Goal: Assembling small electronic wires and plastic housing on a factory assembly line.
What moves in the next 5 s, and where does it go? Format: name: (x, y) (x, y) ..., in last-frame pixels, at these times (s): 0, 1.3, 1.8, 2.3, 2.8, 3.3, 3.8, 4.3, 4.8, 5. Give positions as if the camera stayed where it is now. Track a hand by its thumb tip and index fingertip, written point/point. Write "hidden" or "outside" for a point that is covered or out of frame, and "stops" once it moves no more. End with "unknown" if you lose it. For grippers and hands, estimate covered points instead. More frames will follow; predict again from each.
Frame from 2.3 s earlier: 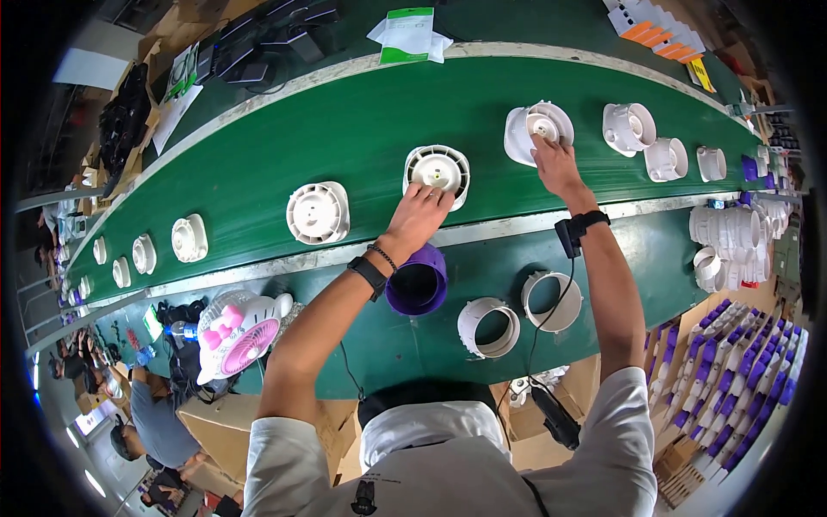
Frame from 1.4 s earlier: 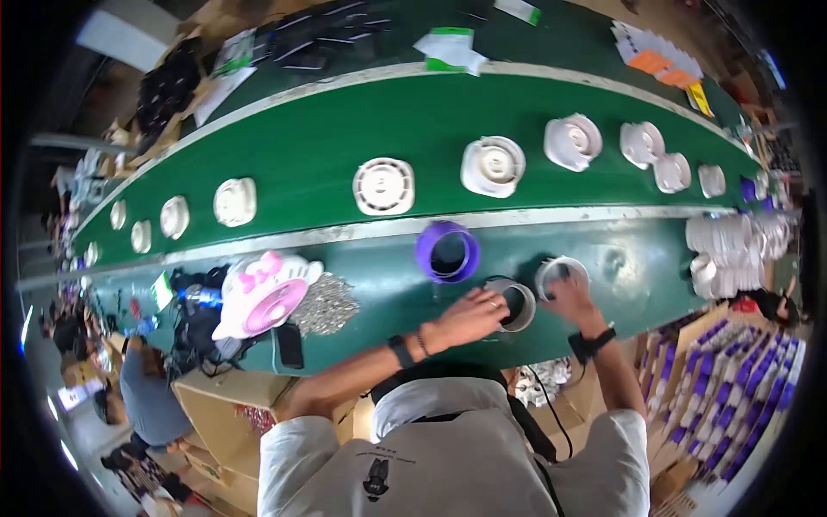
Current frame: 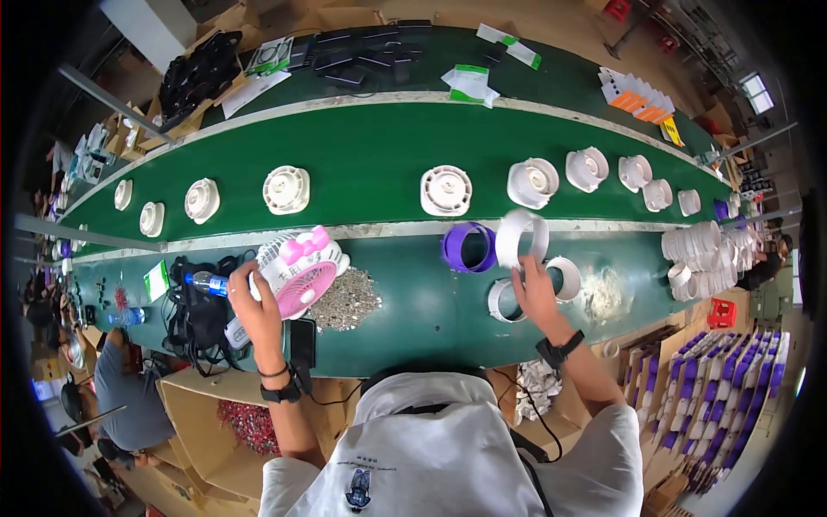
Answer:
pink and white desk fan: (297, 274) (300, 275) (294, 271) (302, 270) (295, 263) (309, 257) (318, 259) (311, 270) (309, 276) (307, 276)
white plastic housing ring: (522, 239) (530, 189) stops
white plastic housing ring: (560, 279) (556, 279) (556, 275) (506, 274) (454, 309) (462, 315) (481, 317) (412, 201) (409, 176) (410, 176)
left hand: (255, 275)/(254, 266) (262, 265)/(266, 262) (260, 259)/(262, 258) (265, 261)/(267, 260) (258, 252)/(259, 253) (280, 253)/(276, 255) (293, 257)/(290, 258) (287, 266)/(285, 266) (287, 275)/(285, 271) (285, 276)/(283, 272)
right hand: (515, 273)/(519, 263) (546, 272)/(554, 263) (540, 294)/(546, 281) (501, 298)/(510, 281) (480, 301)/(483, 292) (469, 332)/(477, 325) (478, 343)/(484, 335) (410, 229)/(405, 211) (408, 199)/(406, 186) (407, 201)/(403, 188)

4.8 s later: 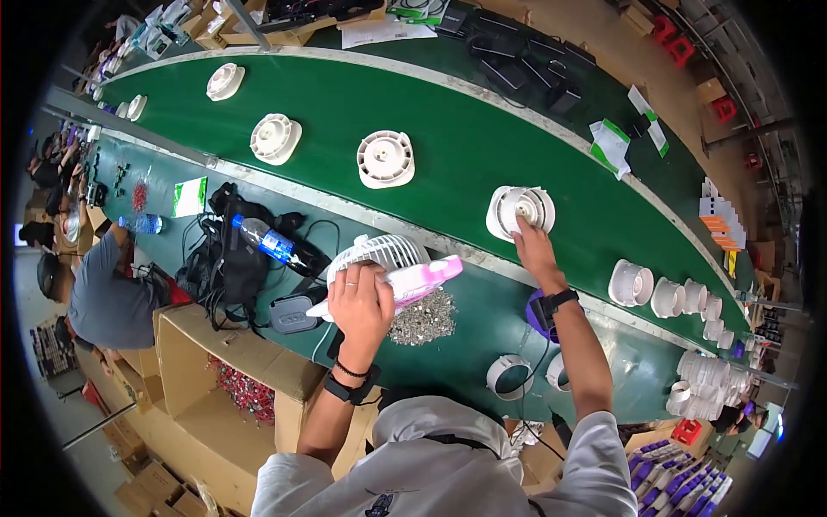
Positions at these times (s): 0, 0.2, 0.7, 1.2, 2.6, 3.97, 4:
white plastic housing ring: (525, 211) (528, 212) (540, 218) (551, 226) (571, 233) (652, 300) (652, 300)
white plastic housing ring: (509, 377) (509, 377) (509, 377) (509, 377) (509, 377) (503, 361) (504, 361)
left hand: (381, 279)/(379, 274) (378, 280)/(377, 274) (380, 277)/(377, 273) (380, 277)/(377, 273) (389, 265)/(382, 265) (362, 250)/(357, 246) (361, 250)/(357, 246)
right hand: (515, 234)/(517, 220) (513, 235)/(514, 219) (522, 238)/(524, 221) (534, 243)/(535, 225) (556, 241)/(566, 221) (481, 372)/(482, 357) (481, 372)/(482, 357)

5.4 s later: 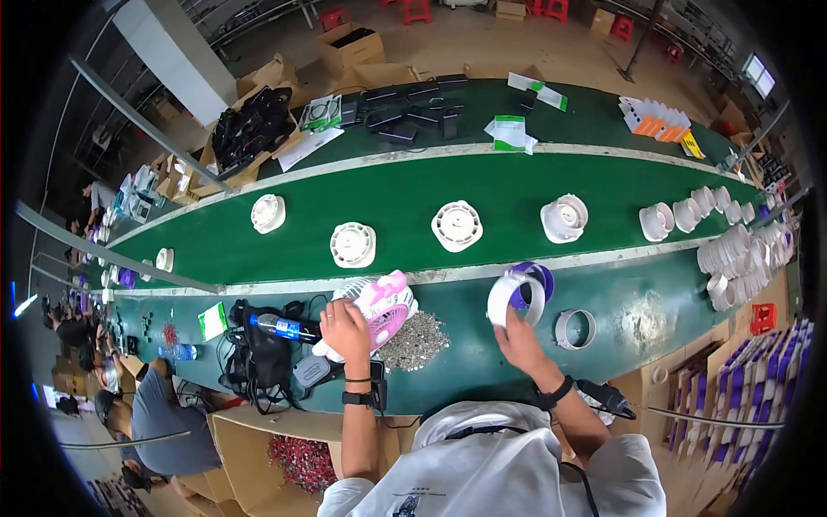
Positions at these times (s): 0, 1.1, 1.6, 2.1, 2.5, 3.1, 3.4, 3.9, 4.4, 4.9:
white plastic housing ring: (516, 300) (482, 219) (493, 219) (516, 214) stops
white plastic housing ring: (575, 328) (575, 328) (575, 328) (575, 328) (566, 323) (453, 228) (429, 232) (440, 233) (450, 232) (469, 230)
right hand: (497, 330)/(501, 311) (488, 246)/(478, 229) (496, 250)/(489, 229) (572, 266)/(579, 257) (555, 338)/(558, 332) (455, 256)/(452, 247) (436, 253)/(426, 247) (444, 255)/(435, 248) (448, 257)/(442, 247) (467, 252)/(459, 238)

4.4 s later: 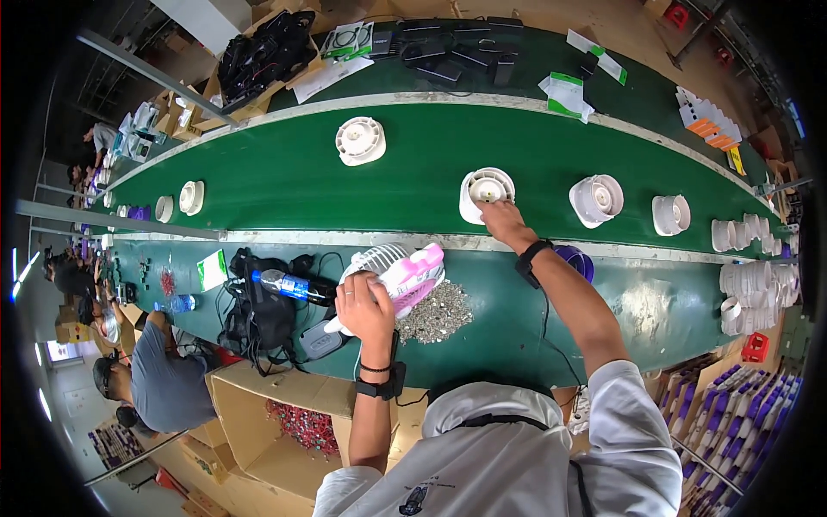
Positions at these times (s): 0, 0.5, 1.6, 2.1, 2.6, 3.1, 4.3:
pink and white desk fan: (394, 280) (405, 274) (355, 280) (355, 280) (355, 280) (355, 280) (395, 273)
white plastic housing ring: (488, 191) (510, 193) (600, 203) stops
stack of white housing rings: hidden hidden (753, 282) (741, 281) (737, 283) (707, 293) (612, 309)
left hand: (372, 280)/(372, 278) (378, 277)/(378, 273) (339, 267)/(316, 253) (386, 322)/(362, 313) (411, 332)/(391, 325) (379, 346)/(374, 337) (368, 272)/(367, 259)
right hand: (483, 219)/(477, 207) (505, 217)/(497, 200) (748, 303)/(756, 308) (740, 284)/(747, 278) (734, 286)/(740, 280) (700, 300)/(706, 292) (654, 329)/(661, 323)

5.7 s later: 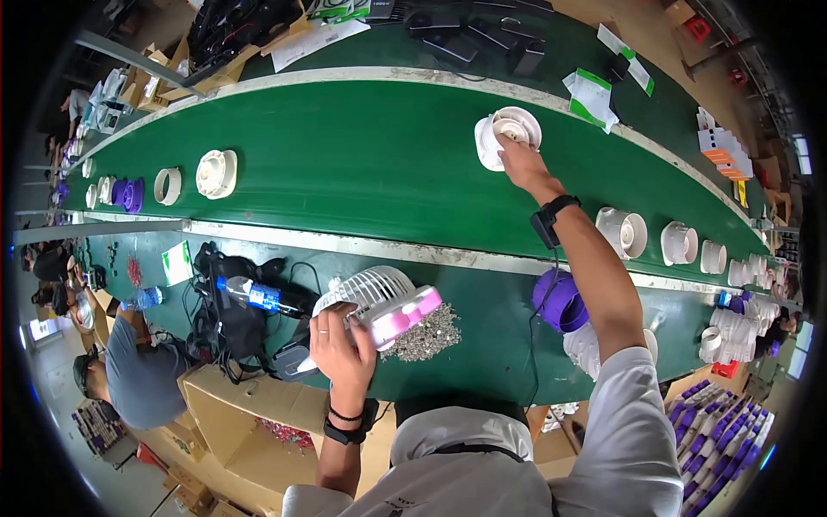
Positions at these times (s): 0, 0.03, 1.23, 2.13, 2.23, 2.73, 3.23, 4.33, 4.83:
pink and white desk fan: (376, 310) (376, 310) (363, 271) (362, 253) (360, 253) (388, 264) (394, 268) (378, 266) (379, 262)
white plastic housing ring: (512, 134) (512, 134) (654, 290) stops
left hand: (353, 320)/(352, 310) (353, 320)/(353, 310) (341, 283)/(340, 271) (349, 265)/(348, 256) (358, 265)/(356, 257) (365, 280)/(361, 276) (373, 286)/(370, 285) (359, 289)/(358, 283) (356, 286)/(355, 277)
right hand: (499, 155)/(496, 140) (500, 155)/(497, 140) (483, 354)/(491, 342) (509, 346)/(509, 341) (511, 347)/(511, 342) (520, 350)/(518, 351) (527, 348)/(522, 349) (517, 348)/(515, 347) (516, 348)/(516, 352)

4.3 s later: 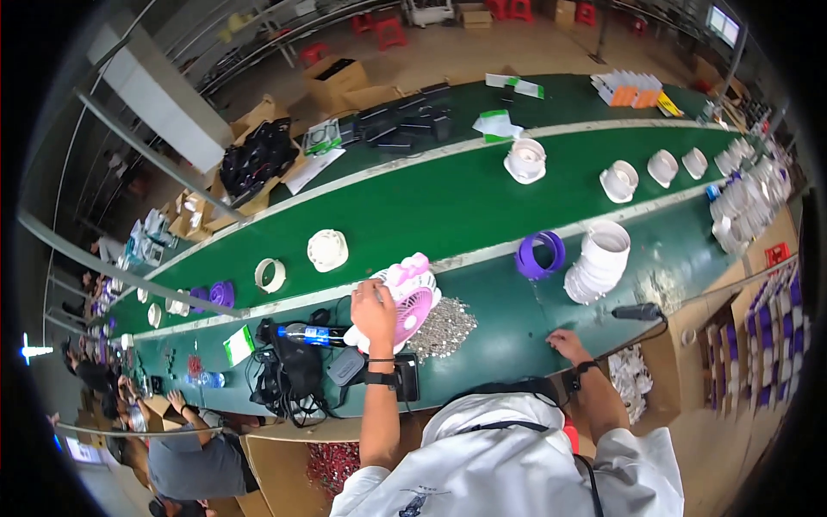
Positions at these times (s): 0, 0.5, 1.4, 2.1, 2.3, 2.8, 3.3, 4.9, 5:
pink and white desk fan: (401, 302) (401, 302) (413, 288) (410, 291) (410, 291) (410, 293) (404, 300) (399, 322) (399, 322)
left hand: (379, 286)/(379, 286) (379, 292)/(377, 288) (395, 279)/(391, 280) (392, 281)/(389, 282) (392, 280)/(389, 281) (395, 282)/(391, 283) (382, 284)/(380, 287) (340, 257)/(338, 249) (342, 260)/(340, 251)
right hand: (549, 340)/(547, 342) (548, 339)/(549, 344) (564, 328)/(563, 328) (565, 334)/(561, 327) (562, 330)/(562, 332) (559, 330)/(559, 327) (554, 336)/(552, 339) (509, 348)/(532, 304) (508, 349)/(531, 305)

